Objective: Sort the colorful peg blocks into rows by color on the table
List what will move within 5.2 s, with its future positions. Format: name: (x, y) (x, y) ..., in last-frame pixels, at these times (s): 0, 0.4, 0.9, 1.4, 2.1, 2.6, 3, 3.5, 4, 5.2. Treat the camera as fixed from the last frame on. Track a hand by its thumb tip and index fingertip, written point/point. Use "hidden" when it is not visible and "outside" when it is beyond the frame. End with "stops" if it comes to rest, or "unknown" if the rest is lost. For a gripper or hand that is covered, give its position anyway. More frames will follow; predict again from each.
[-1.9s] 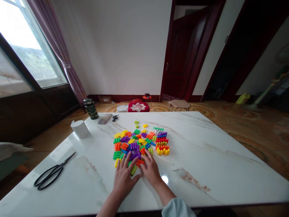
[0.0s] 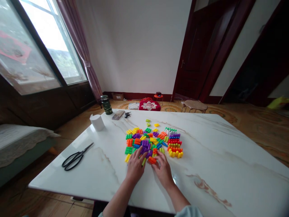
orange two-peg block: (152, 160) (155, 157) (154, 157) (154, 157) (154, 158) (154, 158) (154, 157) (155, 156) stops
orange three-peg block: (130, 143) (130, 143) (131, 141) (133, 139) (141, 143) (148, 146) (149, 149) stops
left hand: (143, 160)/(148, 152) (140, 153)/(145, 145) (131, 147)/(137, 136) (136, 141)/(137, 137) unknown
right hand: (152, 161)/(153, 159) (156, 158)/(156, 156) (157, 160)/(156, 155) (157, 160)/(155, 155) (156, 160)/(153, 155) (155, 159)/(153, 156) (155, 158)/(155, 154) (156, 158)/(157, 157) (156, 158)/(155, 154) (158, 158)/(158, 152)

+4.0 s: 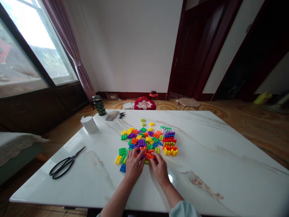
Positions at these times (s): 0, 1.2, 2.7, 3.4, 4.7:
left hand: (143, 157)/(146, 149) (145, 158)/(146, 157) (144, 157)/(146, 156) (144, 158)/(146, 156) (140, 156)/(142, 151)

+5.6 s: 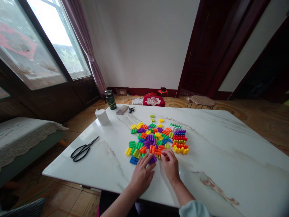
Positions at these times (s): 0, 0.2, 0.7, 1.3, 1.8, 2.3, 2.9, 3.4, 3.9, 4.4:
purple peg block: (151, 139) (151, 139) (148, 141) (147, 142) (147, 143) (146, 146) (146, 146) (146, 146) (160, 138) (160, 142)
right hand: (163, 154)/(161, 153) (159, 149)/(157, 145) (146, 145)/(146, 137) (150, 145)/(149, 138) (154, 147)/(148, 140) (152, 147)/(149, 144) (151, 147)/(148, 144) (151, 147)/(148, 144) (157, 139)/(159, 139) (161, 141)/(161, 140)

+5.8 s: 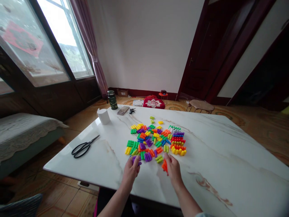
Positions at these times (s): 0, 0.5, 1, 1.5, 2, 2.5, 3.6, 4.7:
left hand: (140, 155)/(140, 157) (132, 155)/(134, 152) (135, 161)/(135, 155) (134, 156)/(137, 152) (139, 157)/(141, 155) (147, 150)/(148, 141) (151, 157)/(149, 147) (150, 155)/(149, 155)
right hand: (163, 151)/(164, 160) (161, 156)/(161, 153) (161, 159)/(159, 159) (159, 161)/(157, 158) (151, 166)/(147, 162) (154, 166)/(149, 154) (152, 129)/(151, 126) (153, 157)/(152, 154)

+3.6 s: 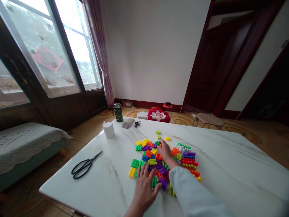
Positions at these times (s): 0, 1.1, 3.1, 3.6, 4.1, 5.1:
left hand: (159, 184)/(156, 170) (157, 182)/(156, 181) (154, 190)/(155, 172) (157, 189)/(159, 169) (158, 186)/(157, 167) (161, 189)/(155, 165)
right hand: (159, 147)/(157, 143) (161, 184)/(161, 180) unknown

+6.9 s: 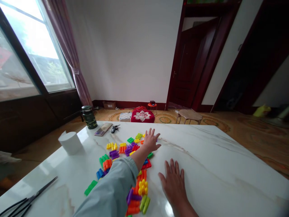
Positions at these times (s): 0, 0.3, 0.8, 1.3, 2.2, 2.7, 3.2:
pile of colorful peg blocks: (131, 163) (125, 162) (127, 174) (118, 174) (112, 173) (124, 170) (120, 183)
left hand: (161, 146)/(159, 134) (157, 140)/(155, 138) (143, 157)/(143, 156) (157, 176)/(160, 166) (146, 171)/(141, 170) (149, 141)/(144, 135) (135, 157)/(138, 155)

